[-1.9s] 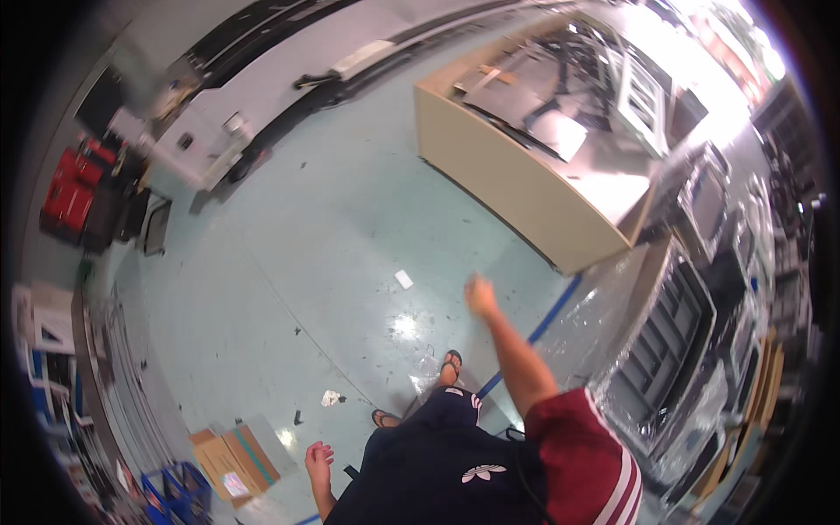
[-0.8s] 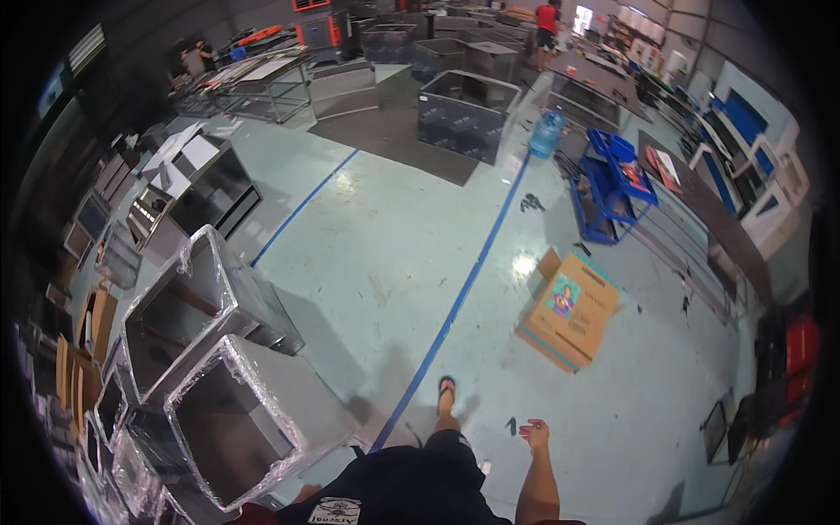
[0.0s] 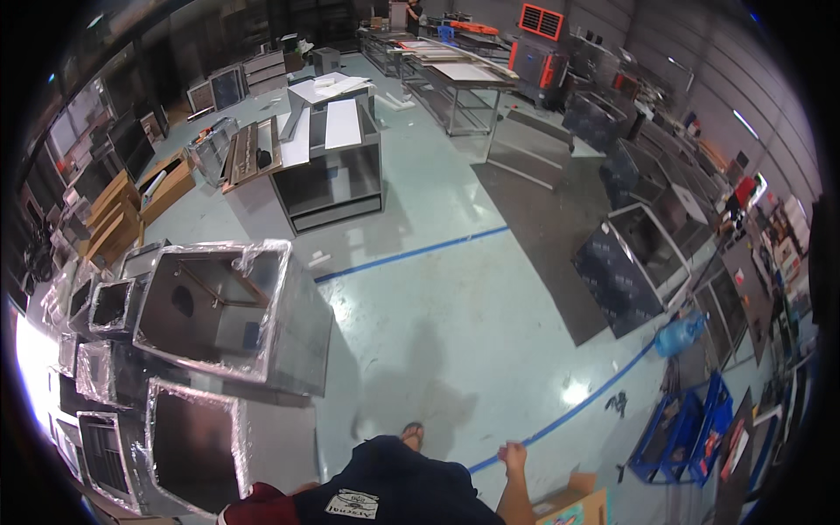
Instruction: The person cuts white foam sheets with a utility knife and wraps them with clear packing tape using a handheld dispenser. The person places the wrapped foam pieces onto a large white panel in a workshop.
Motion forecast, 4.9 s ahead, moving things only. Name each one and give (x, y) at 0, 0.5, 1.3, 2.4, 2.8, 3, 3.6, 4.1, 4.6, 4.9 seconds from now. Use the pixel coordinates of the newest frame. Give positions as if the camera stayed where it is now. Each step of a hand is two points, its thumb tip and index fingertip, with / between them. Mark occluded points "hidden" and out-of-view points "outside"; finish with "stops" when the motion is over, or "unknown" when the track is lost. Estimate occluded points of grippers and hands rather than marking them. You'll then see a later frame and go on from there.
large white foam sheet: (339, 87) (339, 87) (339, 87) (339, 87) (339, 87) (339, 87) (339, 87) (339, 87) (345, 88) (343, 70)
left hand: (328, 483)/(325, 487) (365, 308)/(364, 313) (378, 182)/(377, 189) (360, 111)/(359, 116) (367, 105)/(368, 110) (379, 107)/(381, 112) (354, 88)/(356, 90) (369, 89)/(371, 93) (361, 96)/(370, 98) (358, 80)/(365, 81)
right hand: (507, 441)/(506, 441) (501, 385)/(500, 390) (488, 217)/(490, 221) (442, 115)/(442, 117) (432, 102)/(433, 103) (418, 75)/(419, 76) (411, 84)/(413, 87) (389, 65)/(390, 67) (397, 64)/(398, 65) (366, 62)/(367, 63)

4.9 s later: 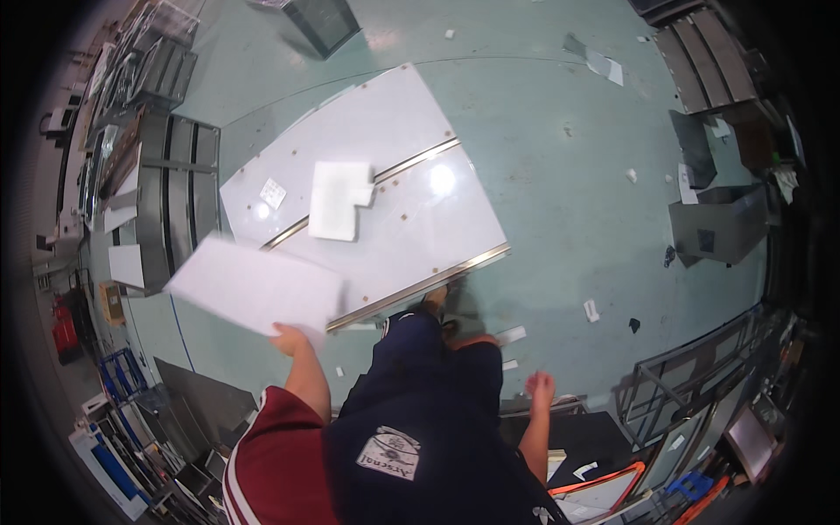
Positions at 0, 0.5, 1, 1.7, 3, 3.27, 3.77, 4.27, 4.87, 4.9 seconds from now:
large white foam sheet: (257, 286) (312, 134) (462, 17) outside outside outside outside outside outside outside
left hand: (275, 321)/(272, 336) (352, 219)/(336, 230) (420, 121)/(406, 124) (361, 59)/(350, 69) outside outside outside outside outside outside
right hand: (538, 373)/(534, 375) (595, 293)/(594, 293) (662, 200)/(660, 203) (594, 70)/(594, 75) outside outside outside outside outside outside

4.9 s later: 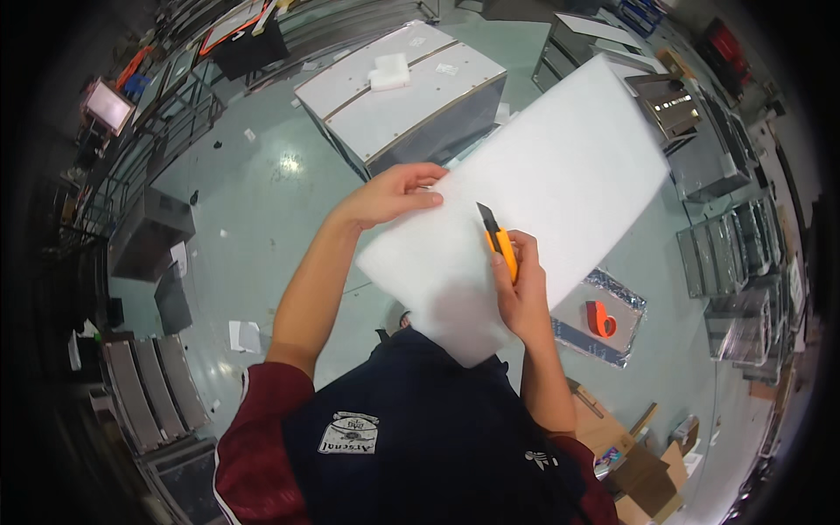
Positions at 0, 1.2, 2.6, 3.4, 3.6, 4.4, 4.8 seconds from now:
large white foam sheet: (514, 207) (512, 211) (542, 228) (531, 188) (518, 188) (550, 168) (629, 250)
yellow utility knife: (500, 245) (535, 280) (514, 296) (537, 279) (522, 273) (609, 240) (612, 317)
small white foam pieces: hidden hidden hidden hidden hidden (471, 307) (389, 228)
left hand: (441, 199)/(450, 189) (443, 237)/(442, 226) (459, 237)/(458, 232) (407, 191)/(420, 187) (387, 179)/(407, 174) (444, 161)/(448, 163) (321, 170)/(309, 188)
right hand: (501, 255)/(508, 240) (537, 290)/(538, 273) (528, 311)/(524, 292) (542, 289)/(538, 270) (534, 290)/(530, 271) (601, 235)/(592, 222) (610, 298)/(610, 307)

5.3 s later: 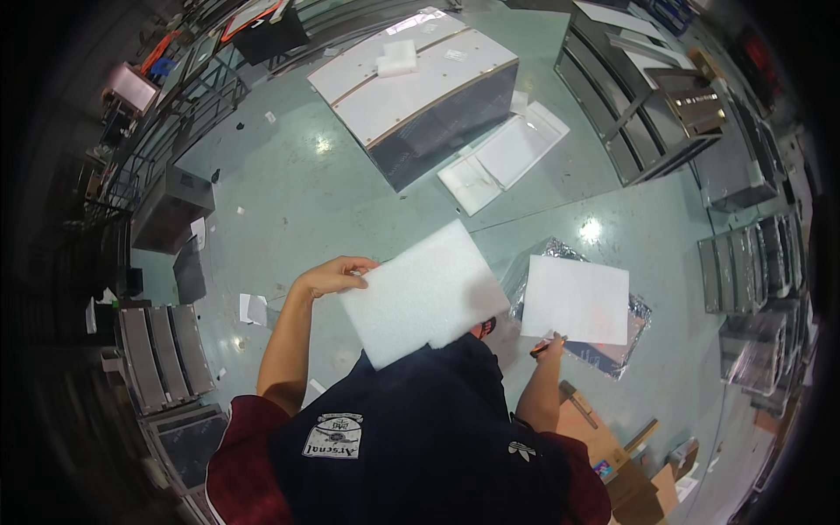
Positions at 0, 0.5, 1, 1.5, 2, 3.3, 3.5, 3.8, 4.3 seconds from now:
yellow utility knife: (546, 345) (580, 279) (469, 274) (457, 265) (454, 260) (453, 274) (454, 272) (459, 269) (551, 283)
small white foam pieces: (423, 291) (447, 244) (466, 251) (462, 265) (439, 252) (443, 238) (443, 237) (440, 233) (467, 259)
left hand: (371, 278)/(376, 271) (401, 243)/(399, 234) (423, 247)/(421, 240) (427, 250)/(423, 246) (405, 233)/(401, 229) (408, 223)/(401, 217) (409, 224)/(405, 217) (400, 217)/(401, 210) (436, 225)/(433, 221)
right hand: (559, 331)/(552, 338) (566, 283)/(578, 271) (473, 292)/(476, 271) (469, 285)/(468, 263) (471, 284)/(470, 264) (468, 297)/(464, 272) (471, 295)/(466, 270) (483, 298)/(479, 274) (538, 291)/(534, 283)

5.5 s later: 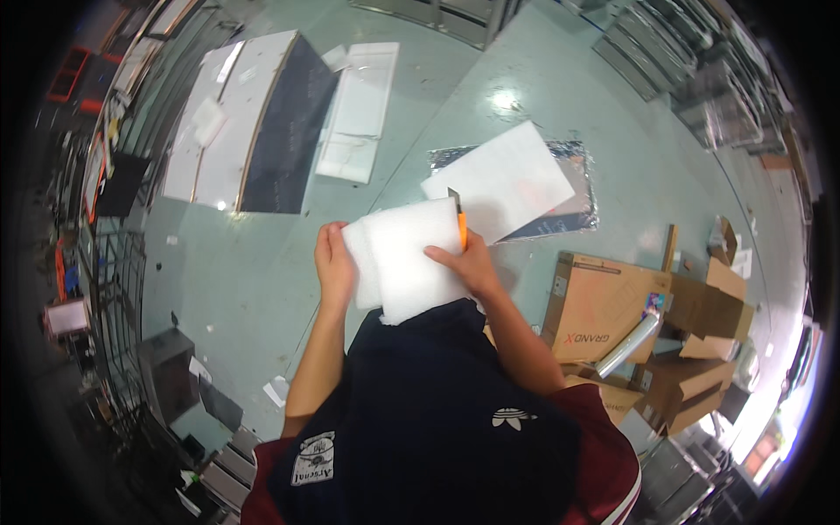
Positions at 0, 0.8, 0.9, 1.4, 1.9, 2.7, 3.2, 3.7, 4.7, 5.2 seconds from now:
large white foam sheet: (503, 181) (495, 194) (493, 190) (480, 184) (443, 172) (403, 200) (394, 185) (331, 143) (503, 191) (503, 191)
yellow utility knife: (461, 226) (533, 239) (535, 232) (544, 192) (548, 181) (416, 258) (387, 272) (477, 241) (477, 232) (481, 203)
small white foam pieces: (404, 259) (384, 327) (393, 327) (336, 310) (359, 290) (337, 316) (333, 324) (271, 370) (321, 315) (290, 303)
left hand: (333, 227)/(341, 228) (366, 322)/(358, 312) (387, 314)/(380, 308) (354, 255)/(344, 215) (343, 216)/(338, 207) (315, 254)/(311, 248) (310, 262)/(308, 271) (212, 300)/(231, 304) (257, 272)/(282, 280) (267, 250)/(258, 245)
right hand: (433, 250)/(445, 231) (521, 223)/(526, 237) (519, 219)/(523, 230) (522, 196)/(533, 199) (527, 187)/(541, 176) (428, 268)/(424, 255) (413, 282)/(404, 270) (485, 250)/(483, 240) (469, 221)/(463, 223) (449, 223)/(469, 221)

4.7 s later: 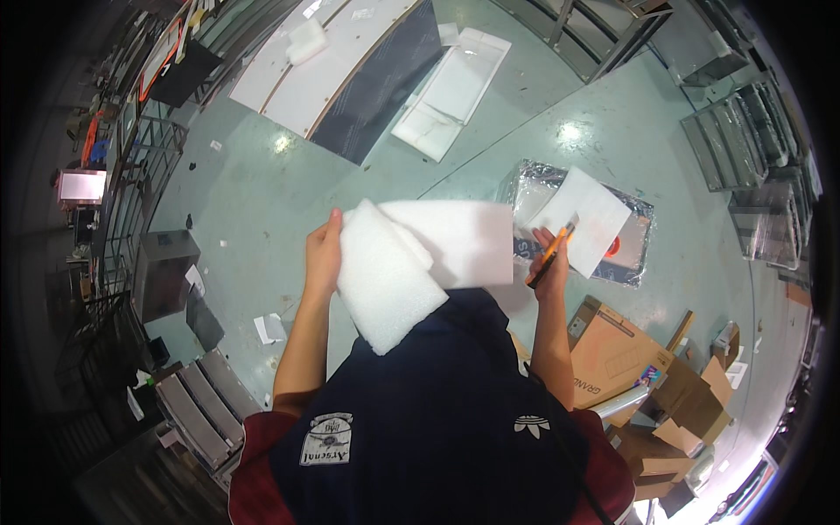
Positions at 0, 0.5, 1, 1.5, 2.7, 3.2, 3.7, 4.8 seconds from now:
large white foam sheet: (580, 220) (580, 220) (580, 220) (580, 220) (580, 220) (580, 220) (580, 220) (643, 199)
yellow utility knife: (553, 252) (596, 232) (537, 224) (450, 244) (575, 253) (603, 233) (511, 226) (625, 256)
small white foam pieces: (387, 276) (361, 251) (388, 295) (401, 286) (380, 276) (378, 285) (426, 253) (424, 285)
left hand: (337, 207)/(357, 225) (361, 189)/(348, 179) (406, 247)/(415, 239) (418, 239)/(414, 222) (360, 233)/(365, 210) (375, 245)/(376, 226) (401, 236)/(387, 219) (410, 265)/(395, 261)
right hand: (551, 239)/(541, 238) (562, 238)/(577, 242) (525, 243)/(542, 226) (465, 273)/(466, 246) (561, 263)/(561, 258) (587, 209)/(582, 200) (513, 239)/(515, 236) (582, 241)/(594, 254)

